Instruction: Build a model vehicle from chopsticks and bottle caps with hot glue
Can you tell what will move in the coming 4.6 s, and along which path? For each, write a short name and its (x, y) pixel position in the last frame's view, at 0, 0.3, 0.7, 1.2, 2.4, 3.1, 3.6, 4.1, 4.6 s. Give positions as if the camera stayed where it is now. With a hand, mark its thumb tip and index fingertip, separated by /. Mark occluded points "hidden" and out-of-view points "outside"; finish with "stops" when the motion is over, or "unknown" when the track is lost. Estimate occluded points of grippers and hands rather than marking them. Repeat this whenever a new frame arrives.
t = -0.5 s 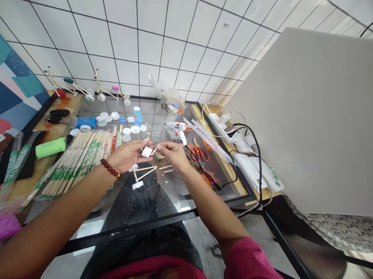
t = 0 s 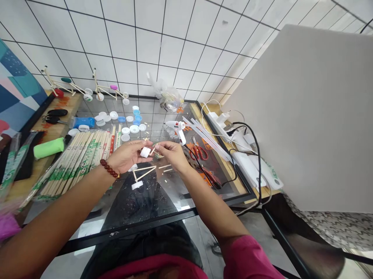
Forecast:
white bottle-cap wheel with stick axle: (145, 152) (145, 155) (145, 156) (144, 144) (144, 142) (147, 150) (146, 154) (146, 152) (142, 145)
left hand: (150, 142)/(153, 144) (155, 150)/(154, 149) (156, 152)/(154, 152) (151, 147)/(147, 140) (148, 146)/(148, 137) (152, 146)/(149, 144) (148, 146)/(144, 145) (151, 155)/(145, 136) (151, 150)/(147, 137)

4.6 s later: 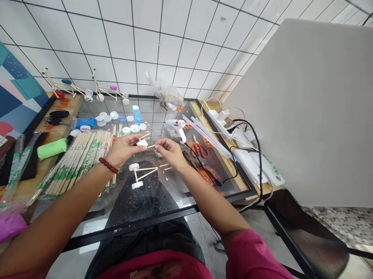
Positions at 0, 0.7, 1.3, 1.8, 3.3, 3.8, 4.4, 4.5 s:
left hand: (151, 148)/(147, 136) (154, 154)/(149, 144) (155, 154)/(150, 144) (154, 152)/(150, 143) (150, 140)/(151, 143) (154, 150)/(150, 142) stops
right hand: (152, 146)/(155, 146) (154, 143)/(156, 145) (157, 142)/(157, 144) (154, 145)/(157, 145) (154, 147)/(152, 142) (158, 141)/(158, 146) (156, 145)/(155, 144) (157, 144)/(153, 144)

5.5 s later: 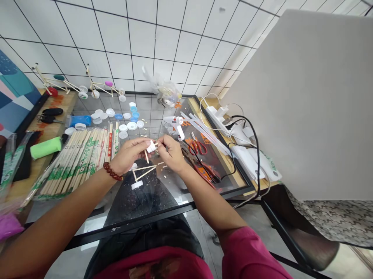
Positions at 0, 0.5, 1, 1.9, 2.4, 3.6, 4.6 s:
white bottle-cap wheel with stick axle: (151, 146) (150, 142) (152, 145) (139, 133) (140, 133) (137, 136) (143, 142)
short chopstick piece: (157, 143) (157, 140) hidden hidden hidden (154, 152) (153, 146)
left hand: (155, 143)/(156, 144) (156, 146)/(153, 139) (155, 149)/(156, 141) (140, 133)/(138, 131) (141, 132)/(137, 133) (138, 135)/(139, 131) (144, 140)/(144, 138)
right hand: (159, 144)/(158, 149) (160, 140)/(157, 142) (160, 144)/(156, 146) (156, 178)/(158, 179) (146, 148)/(152, 146) (158, 152)/(158, 151) (151, 143)/(150, 147)

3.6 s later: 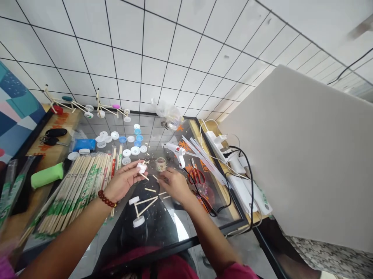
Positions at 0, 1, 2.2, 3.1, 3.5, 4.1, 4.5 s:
white bottle-cap wheel with stick axle: (142, 168) (148, 177) (138, 169) stops
white hot glue gun: (177, 151) (177, 151) (177, 151) (164, 167) stops
left hand: (143, 168)/(144, 161) (150, 177)/(149, 170) (140, 170)/(137, 163) stops
right hand: (160, 180)/(159, 179) (155, 177)/(154, 180) (177, 174)/(181, 176) (165, 176)/(162, 172) (164, 178)/(161, 169) (165, 177)/(162, 173) (164, 177)/(160, 173)

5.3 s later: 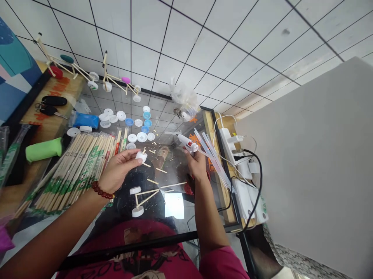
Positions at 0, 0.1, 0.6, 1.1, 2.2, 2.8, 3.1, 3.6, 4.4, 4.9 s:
short chopstick piece: (161, 170) (161, 170) (161, 170) (161, 170) (161, 170) (161, 171) (157, 159) (154, 157) stops
white hot glue gun: (188, 143) (191, 143) (190, 144) (176, 160) (192, 144) stops
left hand: (145, 159)/(141, 151) (145, 159)/(141, 151) (145, 159)/(141, 150) (146, 163)/(142, 152) (143, 158)/(138, 150) (145, 158)/(139, 151) (146, 160)/(142, 152) (149, 161)/(144, 154) (143, 160)/(140, 153) (139, 165)/(147, 156)
right hand: (185, 150)/(185, 145) (186, 149)/(186, 145) (186, 149)/(187, 146) (176, 169)/(171, 161) (196, 162)/(199, 159) (165, 170)/(162, 172) (160, 161)/(156, 159) (157, 160)/(153, 160) stops

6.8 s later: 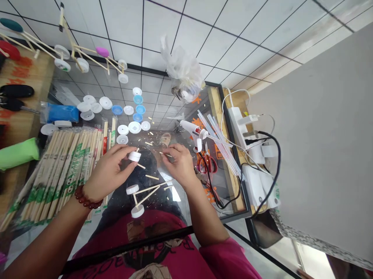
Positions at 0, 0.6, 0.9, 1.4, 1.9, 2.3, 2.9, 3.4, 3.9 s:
short chopstick piece: (163, 153) (152, 151) (145, 150) stops
right hand: (163, 154)/(160, 154) (157, 153)/(155, 154) (150, 152)/(147, 153) (150, 152)/(147, 153) (149, 152)/(146, 153) (149, 152)/(146, 153) (149, 155)/(147, 148) (147, 152)/(145, 152) (147, 151)/(145, 152)

